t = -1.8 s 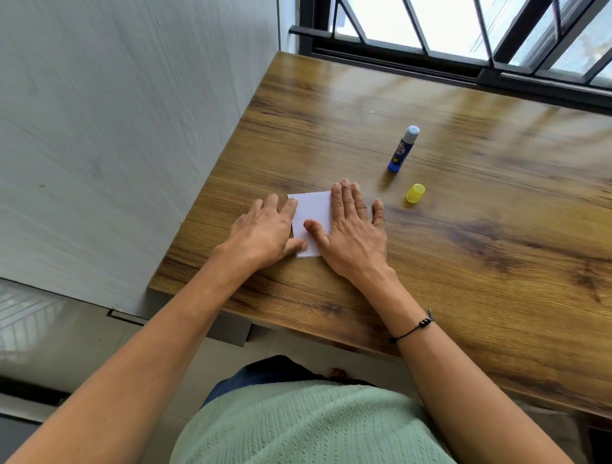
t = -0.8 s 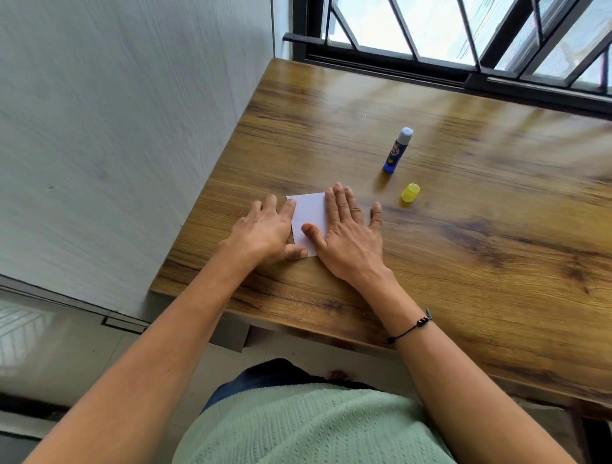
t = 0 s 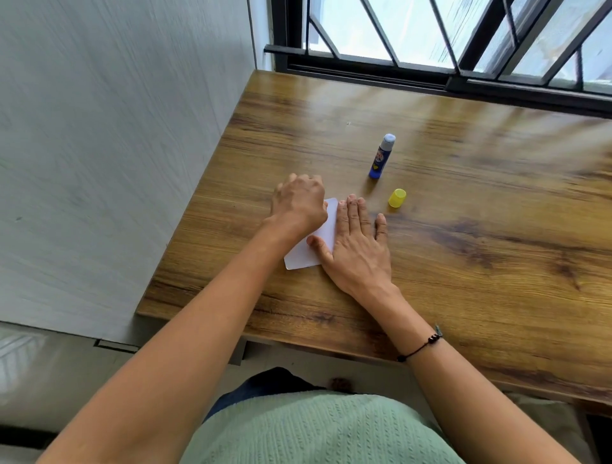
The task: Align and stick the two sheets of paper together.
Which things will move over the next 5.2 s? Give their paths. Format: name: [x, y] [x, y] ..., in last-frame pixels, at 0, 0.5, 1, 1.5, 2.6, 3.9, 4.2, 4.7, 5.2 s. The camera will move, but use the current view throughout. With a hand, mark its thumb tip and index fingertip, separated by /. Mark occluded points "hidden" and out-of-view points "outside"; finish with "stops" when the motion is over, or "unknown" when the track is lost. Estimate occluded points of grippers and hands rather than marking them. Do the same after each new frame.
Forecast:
white paper sheets stuck together: [318, 232] [317, 232] [315, 232] [312, 233] [325, 241] [335, 245] [334, 247] [330, 254] [319, 237]
left hand: [326, 194]/[315, 184] [331, 197]/[316, 195] [335, 191]/[333, 192] [341, 187]/[335, 191] [351, 186]/[345, 188] [313, 180]/[323, 178] [327, 202]/[330, 206] [338, 204]/[336, 206] [321, 175]/[321, 182]
right hand: [313, 233]/[346, 196] [313, 234]/[345, 197] [335, 216]/[353, 193] [339, 205]/[339, 217] [344, 195]/[339, 210] [341, 207]/[350, 218] [344, 206]/[348, 216] [344, 209]/[347, 218] [342, 218]/[343, 227]

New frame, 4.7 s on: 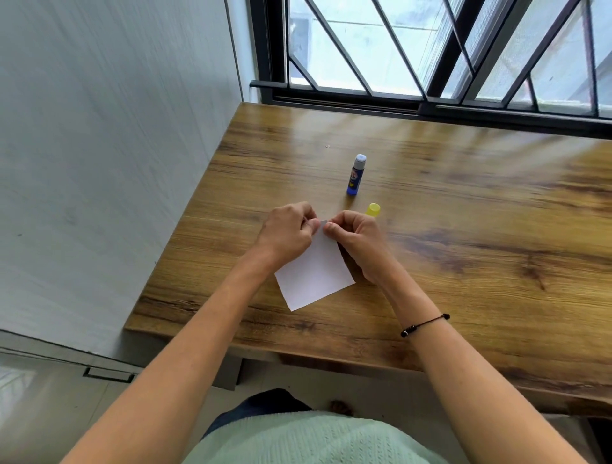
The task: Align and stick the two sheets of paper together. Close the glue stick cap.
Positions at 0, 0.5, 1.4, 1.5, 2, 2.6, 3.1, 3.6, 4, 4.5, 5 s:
white paper sheets stuck together: [309, 264] [298, 248] [305, 262] [305, 259] [304, 240] [325, 240] [333, 232] [323, 237] stops
left hand: [316, 218]/[314, 221] [298, 193]/[299, 199] [334, 221]/[331, 223] [334, 215]/[331, 218] [295, 186]/[297, 194] [293, 205]/[290, 197] [308, 225]/[317, 212] [308, 240]/[307, 218] [309, 237]/[306, 219] [369, 179]/[352, 158] [366, 163]/[368, 159]
right hand: [321, 223]/[323, 230] [320, 231]/[320, 239] [336, 227]/[335, 234] [336, 226]/[335, 236] [341, 233]/[340, 240] [350, 223]/[359, 209] [351, 233]/[349, 216] [340, 240]/[341, 216] [340, 240]/[343, 222] [375, 206]/[373, 193] [397, 167]/[382, 177]

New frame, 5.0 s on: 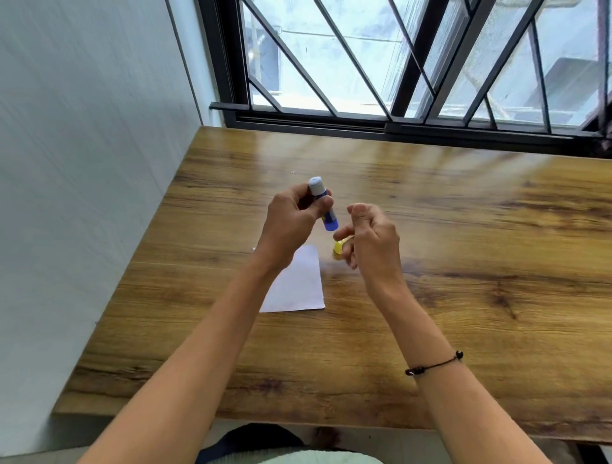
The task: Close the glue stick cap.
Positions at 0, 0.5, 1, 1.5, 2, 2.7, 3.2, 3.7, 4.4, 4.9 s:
blue glue stick: [323, 204] [318, 212] [318, 228] [314, 230] [311, 222] [310, 215] [308, 217] [308, 218] [298, 215] [303, 218]
left hand: [329, 199]/[331, 194] [323, 205]/[324, 200] [324, 219]/[322, 212] [321, 218]/[321, 211] [319, 210]/[319, 201] [316, 204]/[315, 198] [315, 207]/[314, 201] [315, 208]/[314, 203] [308, 207]/[306, 197] [312, 210]/[312, 201]
right hand: [360, 202]/[346, 213] [331, 217]/[311, 226] [329, 239]/[312, 244] [320, 242]/[308, 243] [314, 239]/[310, 234] [324, 222]/[299, 234] [318, 228]/[298, 236] [317, 227]/[298, 236] [303, 229]/[295, 224] [307, 230]/[301, 226]

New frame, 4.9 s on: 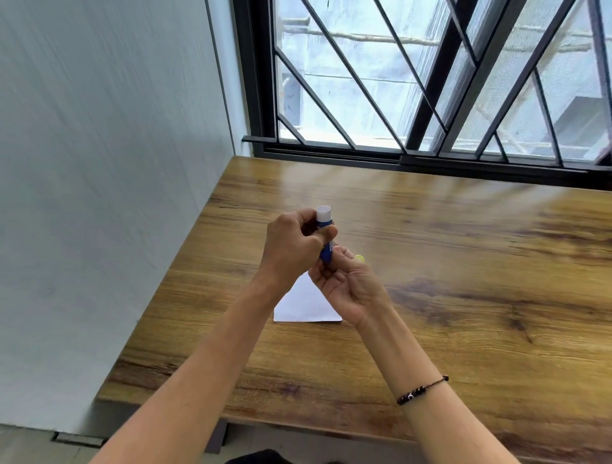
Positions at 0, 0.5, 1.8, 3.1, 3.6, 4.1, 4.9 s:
blue glue stick: [325, 234] [320, 236] [321, 240] [323, 250] [322, 252] [310, 257] [319, 257]
yellow glue stick cap: [359, 260] [359, 260] [359, 260] [359, 260] [359, 260] [358, 263] [339, 249]
left hand: [333, 228]/[334, 220] [329, 229]/[326, 224] [329, 231]/[325, 229] [332, 241]/[330, 239] [329, 243]/[325, 246] [325, 252]/[321, 243] [328, 257]/[334, 254]
right hand: [327, 247]/[323, 242] [322, 251]/[319, 243] [327, 251]/[312, 259] [323, 267]/[319, 256] [333, 262]/[324, 262] [364, 262]/[348, 252] [349, 251]/[338, 237]

